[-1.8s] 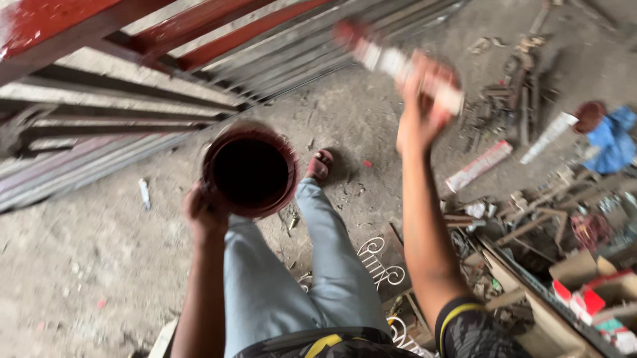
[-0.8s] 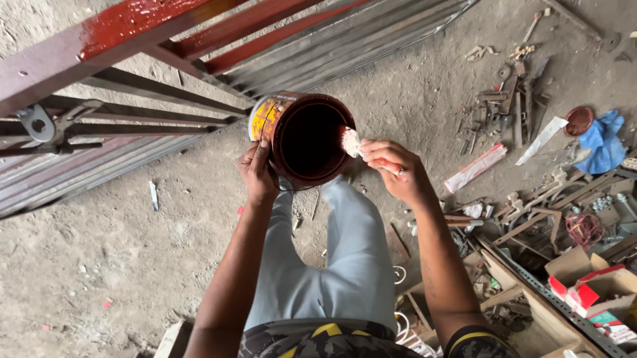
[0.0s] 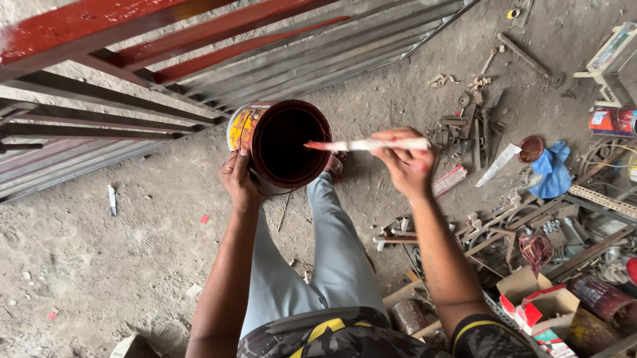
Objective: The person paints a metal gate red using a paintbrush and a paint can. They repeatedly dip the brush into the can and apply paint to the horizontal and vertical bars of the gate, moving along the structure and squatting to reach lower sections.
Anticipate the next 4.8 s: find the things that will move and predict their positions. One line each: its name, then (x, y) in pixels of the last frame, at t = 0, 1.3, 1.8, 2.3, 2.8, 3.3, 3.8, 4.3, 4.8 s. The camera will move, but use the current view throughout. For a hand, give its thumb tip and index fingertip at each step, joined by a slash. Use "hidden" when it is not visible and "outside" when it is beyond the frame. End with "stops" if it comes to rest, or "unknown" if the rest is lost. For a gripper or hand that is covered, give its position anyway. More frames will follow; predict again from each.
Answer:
yellow-labelled can of red paint: (281, 143) (248, 158) (220, 163) (137, 190) (118, 196) (133, 189) (177, 177) (224, 162) (268, 137)
white-handled paintbrush: (364, 145) (254, 59) (332, 54) (289, 59) (170, 103) (264, 83) (331, 60) (305, 77) (393, 52)
left hand: (244, 150)/(248, 169) (206, 175)/(218, 185) (173, 186)/(180, 196) (89, 224)/(96, 242) (59, 224)/(71, 237) (73, 213)/(81, 230) (123, 199)/(134, 210) (174, 181)/(182, 193) (221, 156)/(227, 168)
right hand: (380, 146)/(383, 138) (263, 83)/(259, 71) (339, 62)/(346, 59) (297, 69)/(304, 63) (186, 116)/(188, 112) (269, 97)/(276, 95) (340, 73)/(347, 70) (313, 87)/(318, 85) (396, 67)/(418, 62)

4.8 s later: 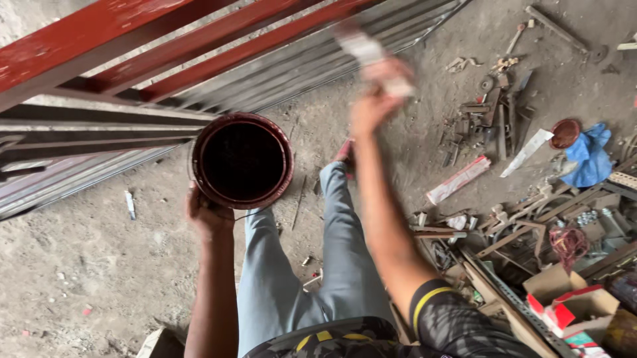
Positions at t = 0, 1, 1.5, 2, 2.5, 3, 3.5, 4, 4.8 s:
yellow-labelled can of red paint: (242, 160) (227, 164) (236, 161) (263, 152) (289, 144) (331, 131) (331, 140) (328, 135) (305, 130)
white-handled paintbrush: (372, 58) (351, 59) (333, 51) (320, 45) (372, 56) (336, 138) (380, 148) (409, 147) (409, 104)
left hand: (192, 186)/(197, 199) (177, 186)/(186, 199) (185, 180)/(193, 198) (215, 170)/(222, 183) (242, 164)/(251, 166) (285, 139)/(283, 157) (292, 150)/(294, 170) (294, 147)/(296, 165) (265, 149)/(270, 168)
right hand: (377, 74)/(401, 67) (357, 74)/(369, 69) (349, 57)/(347, 57) (340, 51)/(340, 46) (385, 58)/(385, 55) (344, 149)/(336, 146) (380, 158)/(376, 157) (419, 162)/(415, 159) (425, 102)/(430, 96)

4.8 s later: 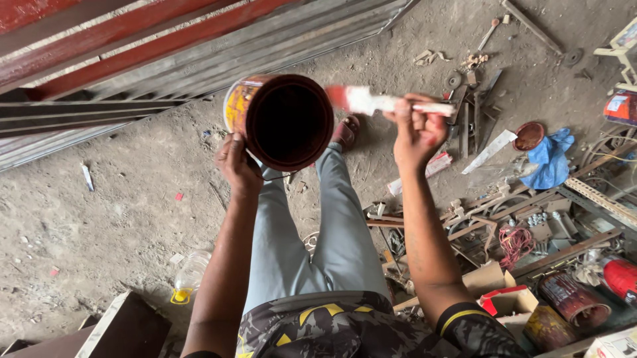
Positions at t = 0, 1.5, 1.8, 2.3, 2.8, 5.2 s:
yellow-labelled can of red paint: (281, 120) (196, 146) (214, 142) (220, 138) (224, 141) (229, 142)
white-handled paintbrush: (386, 103) (531, 31) (396, 16) (441, 26) (475, 41) (460, 4)
left hand: (238, 137)/(242, 157) (145, 176)/(156, 190) (160, 166)/(170, 184) (168, 161)/(177, 176) (171, 162)/(181, 179) (181, 165)/(192, 180)
right hand: (402, 103)/(408, 96) (498, 16)/(511, 18) (405, 35)/(413, 29) (437, 37)/(444, 36) (458, 27)/(472, 30) outside

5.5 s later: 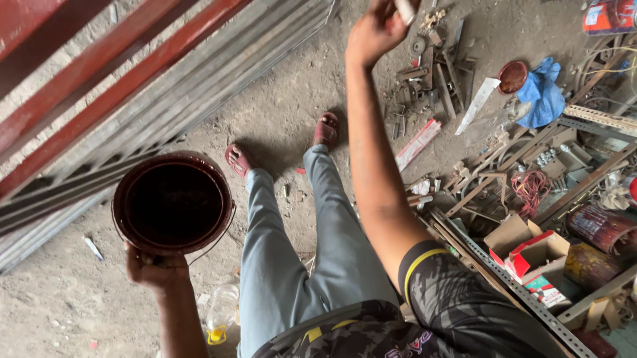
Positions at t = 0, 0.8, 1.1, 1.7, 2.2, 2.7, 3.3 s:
yellow-labelled can of red paint: (172, 203) (195, 202) (198, 221) (169, 294) (110, 273) (75, 260) (96, 241)
white-handled paintbrush: (402, 7) (368, 72) (210, 271) (167, 318) (98, 315) (62, 271) (115, 234)
left hand: (130, 242)/(141, 258) (153, 240)/(160, 245) (164, 257)/(175, 267) (145, 321)/(152, 321) (84, 298)/(99, 297) (55, 289)/(67, 286) (76, 264)/(85, 264)
right hand: outside (395, 91)/(401, 74) (232, 272)/(229, 263) (175, 314)/(162, 320) (112, 313)/(95, 320) (69, 271)/(64, 260) (110, 230)/(118, 227)

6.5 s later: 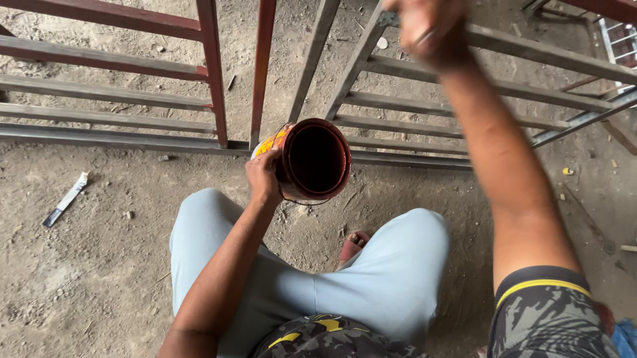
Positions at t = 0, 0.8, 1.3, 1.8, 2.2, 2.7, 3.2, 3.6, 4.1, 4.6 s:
yellow-labelled can of red paint: (305, 160) (312, 156) (316, 166) (316, 169) (268, 165) (183, 155) (187, 152) (178, 153) stops
white-handled paintbrush: hidden hidden hidden outside (334, 102) (380, 56) (300, 142) (372, 64) (311, 127) (358, 59)
left hand: (273, 150)/(281, 150) (281, 148)/(288, 146) (284, 155)/(291, 156) (283, 159)/(289, 157) (213, 157)/(225, 152) (123, 178)/(129, 195) (129, 174)/(135, 193) (113, 180)/(121, 196) stops

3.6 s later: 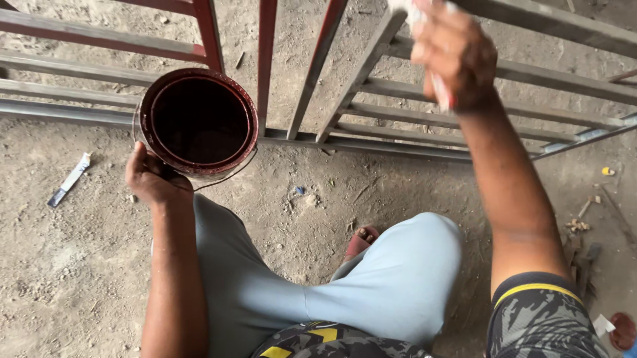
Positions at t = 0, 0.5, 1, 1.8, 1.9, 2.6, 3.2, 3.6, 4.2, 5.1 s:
yellow-labelled can of red paint: (198, 122) (202, 119) (202, 123) (206, 119) (207, 121) (207, 117) (188, 125) (195, 126) (212, 128) (288, 153)
white-handled paintbrush: (421, 32) (339, 102) (403, 25) (394, 46) (445, 14) (460, 23) (368, 89) (337, 94) (312, 117) hidden
left hand: (134, 146)/(141, 163) (139, 141)/(145, 159) (139, 146)/(143, 164) (142, 140)/(149, 160) (141, 141)/(149, 161) (140, 138)/(147, 159) (116, 147)/(124, 172) (123, 147)/(131, 173) (139, 143)/(151, 147) (246, 138)/(248, 152)
right hand: (411, 49)/(417, 46) (333, 133)/(339, 133) (396, 49)/(408, 48) (400, 75)/(409, 72) (448, 34)/(453, 35) (466, 36)/(480, 30) (374, 111)/(377, 103) (338, 141)/(342, 132) (317, 148)/(315, 143) (295, 167)/(288, 164)

